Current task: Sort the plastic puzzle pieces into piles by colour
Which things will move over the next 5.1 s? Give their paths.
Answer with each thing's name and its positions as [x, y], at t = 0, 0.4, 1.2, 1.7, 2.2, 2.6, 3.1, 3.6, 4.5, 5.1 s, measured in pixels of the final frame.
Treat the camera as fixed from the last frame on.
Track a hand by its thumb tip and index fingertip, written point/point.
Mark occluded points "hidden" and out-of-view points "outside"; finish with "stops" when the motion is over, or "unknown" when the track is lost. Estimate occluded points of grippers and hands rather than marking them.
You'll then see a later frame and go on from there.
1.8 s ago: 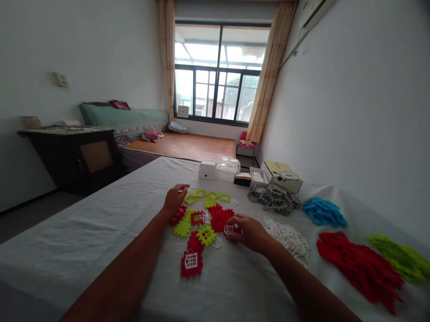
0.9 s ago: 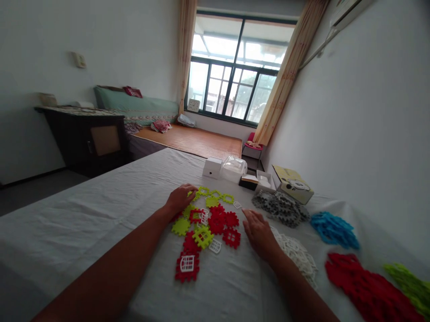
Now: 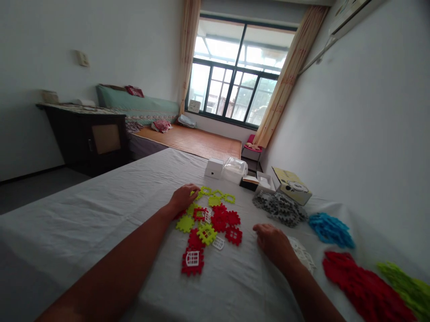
white window piece: [218, 242] [218, 242] [267, 229] hidden hidden hidden hidden hidden hidden hidden
white window piece: [207, 215] [207, 215] [207, 215] [208, 215] [235, 222] hidden hidden hidden hidden hidden
white window piece: hidden hidden hidden hidden [211, 213] [211, 213] [216, 215] [222, 217] hidden hidden
right hand: [262, 235]/[255, 232] [233, 241]/[230, 236] [261, 222]/[258, 223] [217, 231]/[205, 219] [236, 219]/[234, 221] [258, 224]/[254, 224] [206, 218]/[205, 214] [224, 216]/[224, 219] [218, 236]/[213, 233] [251, 237]/[246, 227]

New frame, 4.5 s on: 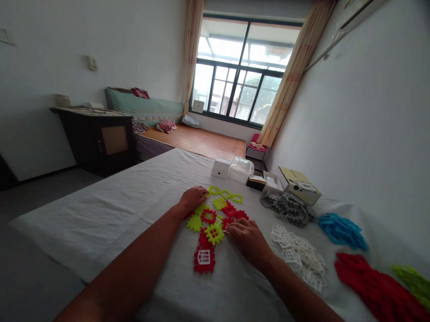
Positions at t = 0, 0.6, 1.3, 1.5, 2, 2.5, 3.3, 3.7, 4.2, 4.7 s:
red square puzzle piece: [241, 216] [241, 216] [321, 246] [379, 280] hidden hidden hidden hidden hidden hidden
red square puzzle piece: [244, 235] [244, 235] [244, 235] [244, 235] [244, 237] [318, 243] hidden hidden hidden hidden
red square puzzle piece: hidden hidden [242, 215] [242, 215] [242, 215] [242, 215] [242, 216] [257, 232] [405, 277] hidden
left hand: [207, 195]/[209, 195] [207, 195]/[209, 195] [208, 195]/[210, 195] [208, 195]/[210, 195] [208, 197]/[210, 197] [208, 196]/[210, 196] [199, 184]/[202, 183] stops
right hand: [229, 235]/[223, 232] [261, 236]/[256, 226] [318, 256]/[323, 240] [371, 274]/[384, 269] [251, 250]/[244, 230] [320, 256]/[324, 243] [242, 223]/[244, 209] [262, 243]/[258, 229] [405, 280]/[400, 277] [268, 230]/[265, 221]

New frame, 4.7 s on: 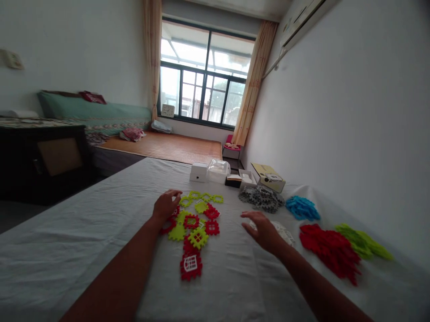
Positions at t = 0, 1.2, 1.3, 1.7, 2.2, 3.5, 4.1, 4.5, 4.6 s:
white window piece: [204, 223] [204, 223] [204, 223] [204, 223] [204, 223] [204, 223] [204, 223] [216, 231] [238, 233]
red square puzzle piece: [212, 213] [250, 231] [245, 234] [290, 218] hidden hidden hidden hidden hidden
red square puzzle piece: [212, 228] [212, 228] [212, 228] [212, 228] [212, 228] [212, 228] [212, 228] [228, 236] [248, 237]
lime green square puzzle piece: [201, 207] [234, 239] [232, 241] [232, 241] [232, 241] [379, 251] hidden hidden hidden
lime green square puzzle piece: hidden hidden hidden hidden hidden [203, 227] [203, 227] [214, 233] [237, 236]
right hand: [247, 222]/[244, 215] [254, 244]/[241, 235] [251, 242]/[239, 227] [288, 223]/[289, 212] [322, 220]/[320, 219] [375, 247]/[385, 251] [232, 238]/[222, 224] [230, 245]/[224, 231] [252, 244]/[248, 230]

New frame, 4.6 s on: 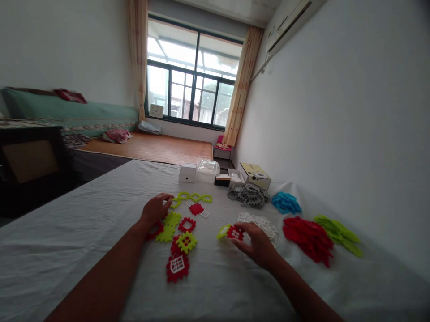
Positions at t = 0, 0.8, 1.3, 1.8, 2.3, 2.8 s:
white window piece: [225, 231] [288, 269] [288, 269] [288, 269] [287, 270] [247, 222]
lime green square puzzle piece: [224, 233] [276, 239] [299, 231] [360, 244] hidden hidden
right hand: [238, 239]/[234, 226] [295, 246]/[294, 234] [303, 240]/[304, 230] [353, 241]/[358, 241] [290, 267]/[285, 261] [246, 222]/[243, 220]

